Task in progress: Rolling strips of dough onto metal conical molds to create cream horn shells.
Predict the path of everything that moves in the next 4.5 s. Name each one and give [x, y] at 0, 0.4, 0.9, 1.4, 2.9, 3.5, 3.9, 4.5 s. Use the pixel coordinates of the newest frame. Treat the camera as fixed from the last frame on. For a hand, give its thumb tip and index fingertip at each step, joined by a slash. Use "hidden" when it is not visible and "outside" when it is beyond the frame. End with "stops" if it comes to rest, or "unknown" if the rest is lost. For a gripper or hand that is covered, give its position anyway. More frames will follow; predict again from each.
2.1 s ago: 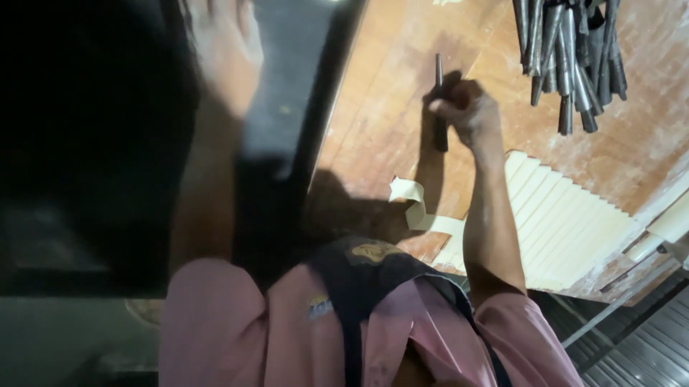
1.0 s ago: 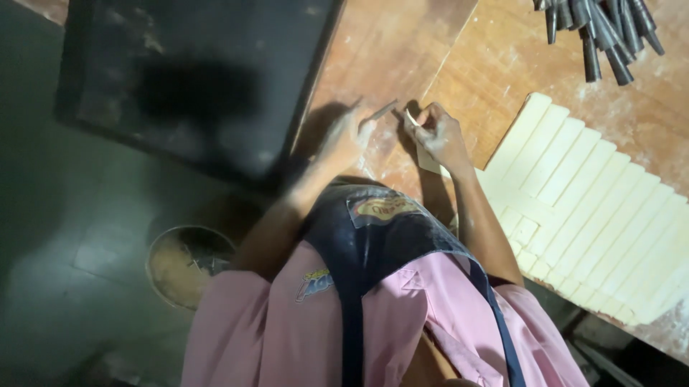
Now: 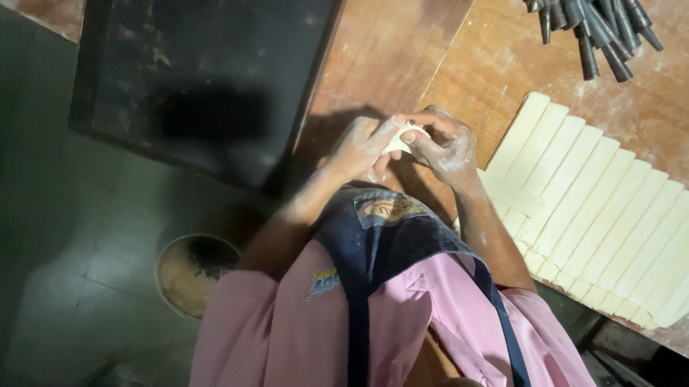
dark metal cone mold: [379, 151] [416, 142] [437, 143] [472, 126] [490, 108] [495, 108] [494, 103] [488, 109]
pale dough strip: [403, 138] [442, 122] [463, 116] [505, 113] [509, 99] [498, 106] [494, 102] [490, 107]
left hand: [400, 120]/[406, 141] [412, 150]/[409, 152] [422, 158]/[431, 169] [437, 150]/[427, 139] [431, 146]/[418, 126] [412, 129]/[419, 155] [416, 134]/[424, 162] [429, 150]/[415, 131]
right hand: [405, 134]/[405, 118] [427, 131]/[441, 105] [446, 141]/[440, 113] [483, 135]/[482, 96] [461, 128]/[466, 94] [440, 142]/[446, 105] [445, 148]/[443, 109] [449, 141]/[444, 106]

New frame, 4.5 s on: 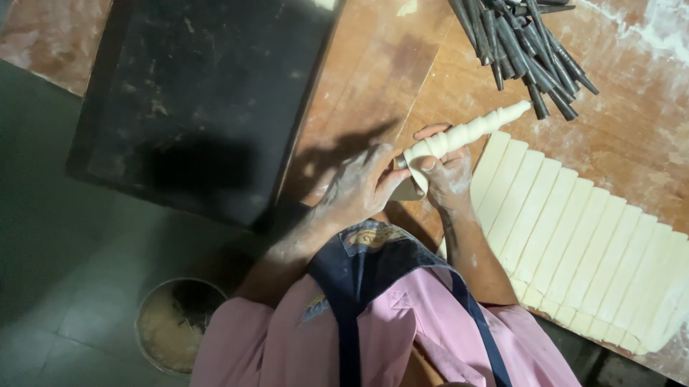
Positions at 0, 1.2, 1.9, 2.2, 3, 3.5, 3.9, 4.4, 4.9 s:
dark metal cone mold: [461, 135] [456, 131] [393, 128] [368, 128] [364, 122] [364, 125] [370, 108] [312, 108] [288, 49]
pale dough strip: [463, 134] [456, 131] [393, 128] [368, 128] [364, 122] [364, 125] [370, 108] [312, 108] [288, 49]
left hand: [410, 173]/[397, 157] [400, 169]/[392, 152] [381, 167]/[383, 144] [374, 162]/[379, 131] [377, 167]/[382, 135] [379, 173]/[389, 139] [368, 143]/[347, 84] [283, 96]/[269, 85] [263, 46]/[254, 48]
right hand: [429, 165]/[423, 135] [419, 162]/[413, 131] [378, 175]/[389, 166] [385, 170]/[390, 159] [396, 161]/[401, 120] [409, 166]/[404, 132] [404, 156]/[414, 144] [374, 134]/[375, 126] [349, 73]/[348, 63]

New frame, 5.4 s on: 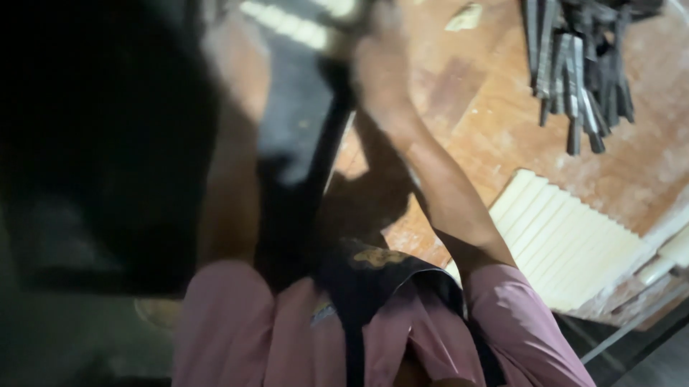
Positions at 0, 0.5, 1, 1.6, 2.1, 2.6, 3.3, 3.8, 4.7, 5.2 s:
dark metal cone mold: [289, 25] outside stops
pale dough strip: [289, 25] outside stops
dark metal cone mold: hidden hidden [421, 129] [402, 140] [403, 159] [404, 180] [382, 168] [363, 174] [408, 163] [398, 174]
pale dough strip: [503, 204] [503, 204] [503, 204] [493, 198] [573, 238] [540, 194] [481, 191] [524, 195] [515, 209] [552, 229]
short dough offcut: [441, 169] [441, 169] [441, 169] [485, 153] [560, 90] stops
left hand: [243, 25]/[238, 10] [243, 64]/[221, 36] [417, 139]/[421, 118] [432, 156]/[432, 138] [424, 190]/[432, 184] [421, 195]/[421, 193] [400, 173]/[406, 169] [385, 173]/[390, 164] [416, 168]/[416, 162] [411, 166]/[407, 152]
right hand: [362, 44]/[365, 14] [497, 45]/[509, 29] [433, 153]/[444, 146] [502, 154]/[509, 128] [534, 215]/[538, 204] [578, 198]/[586, 199] [418, 176]/[423, 161] [526, 189]/[522, 187] [490, 190]/[498, 179] [428, 174]/[427, 167]

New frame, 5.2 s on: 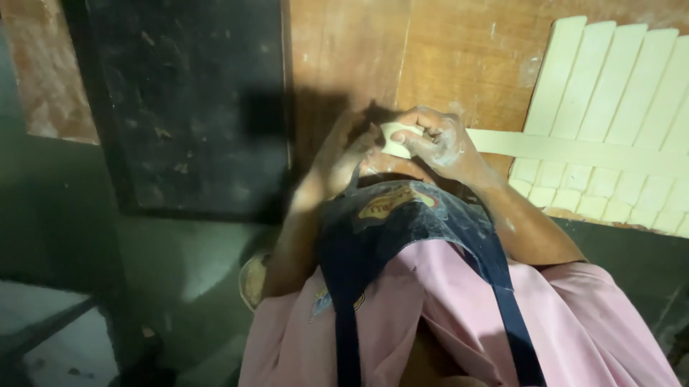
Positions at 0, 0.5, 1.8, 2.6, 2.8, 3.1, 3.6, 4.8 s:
dark metal cone mold: [368, 151] hidden [428, 111] [491, 101] [494, 106] [514, 97] [514, 103] [557, 81]
pale dough strip: [495, 143] [492, 146] [446, 93] [522, 80] [524, 85] [540, 87] [535, 91] [565, 77]
left hand: [375, 138]/[371, 124] [388, 131]/[385, 131] [418, 139]/[422, 131] [481, 131]/[475, 117] [471, 119]/[473, 122] [484, 127]/[479, 117] [475, 123]/[478, 130] [462, 114]/[475, 127]
right hand: [398, 136]/[397, 130] [395, 127]/[400, 125] [412, 114]/[418, 92] [473, 100]/[491, 76] [476, 113]/[493, 84] [485, 115]/[505, 83] [477, 126]/[494, 90] [485, 122]/[495, 84]

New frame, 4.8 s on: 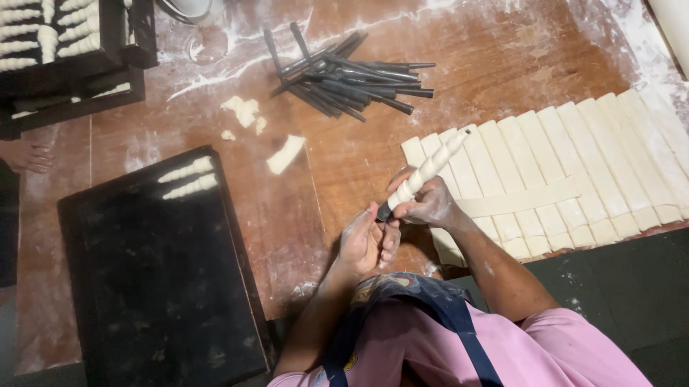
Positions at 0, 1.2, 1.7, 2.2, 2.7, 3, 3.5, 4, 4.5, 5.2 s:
dark metal cone mold: [424, 174] [388, 188] [377, 187] [371, 194] [324, 221] [321, 222] [298, 219] [306, 227] [282, 232] [222, 262]
pale dough strip: [427, 171] [388, 188] [377, 187] [371, 194] [326, 221] [323, 223] [298, 219] [306, 227] [282, 232] [222, 262]
left hand: [379, 211]/[395, 218] [358, 231]/[360, 226] [361, 231]/[358, 222] [339, 225]/[354, 245] [339, 246]/[344, 239] [349, 253]/[342, 239] [330, 240]/[332, 226] [336, 245]/[335, 228] [296, 244]/[298, 230] [210, 270]/[205, 272]
right hand: [397, 212]/[394, 189] [369, 226]/[371, 208] [371, 221]/[367, 206] [360, 239]/[352, 214] [356, 256]/[358, 245] [357, 253]/[361, 246] [340, 246]/[341, 216] [351, 234]/[341, 226] [336, 246]/[337, 235] [264, 245]/[259, 237]

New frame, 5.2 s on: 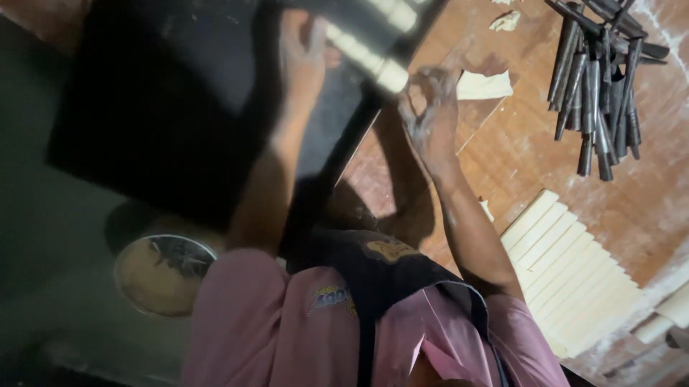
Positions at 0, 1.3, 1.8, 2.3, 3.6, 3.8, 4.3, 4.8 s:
dark metal cone mold: [361, 53] outside stops
pale dough strip: [361, 53] outside stops
dark metal cone mold: hidden hidden [509, 145] [435, 178] [440, 168] [443, 176] [479, 184] [520, 178]
torn length of dough strip: [487, 211] [487, 211] [487, 211] [492, 215] [513, 234] [510, 237] [507, 174] [578, 180]
left hand: [318, 24]/[308, 15] [319, 38]/[313, 9] [461, 142]/[488, 113] [428, 184]/[447, 165] [452, 163]/[432, 173] [462, 161]/[440, 189] [487, 202]/[481, 196] [510, 210]/[500, 175]
right hand: [404, 92]/[413, 81] [567, 74]/[601, 63] [514, 159]/[506, 157] [507, 195]/[520, 182] [454, 177]/[462, 161] [452, 180]/[456, 172] [472, 171]/[481, 162] [526, 168]/[539, 159]

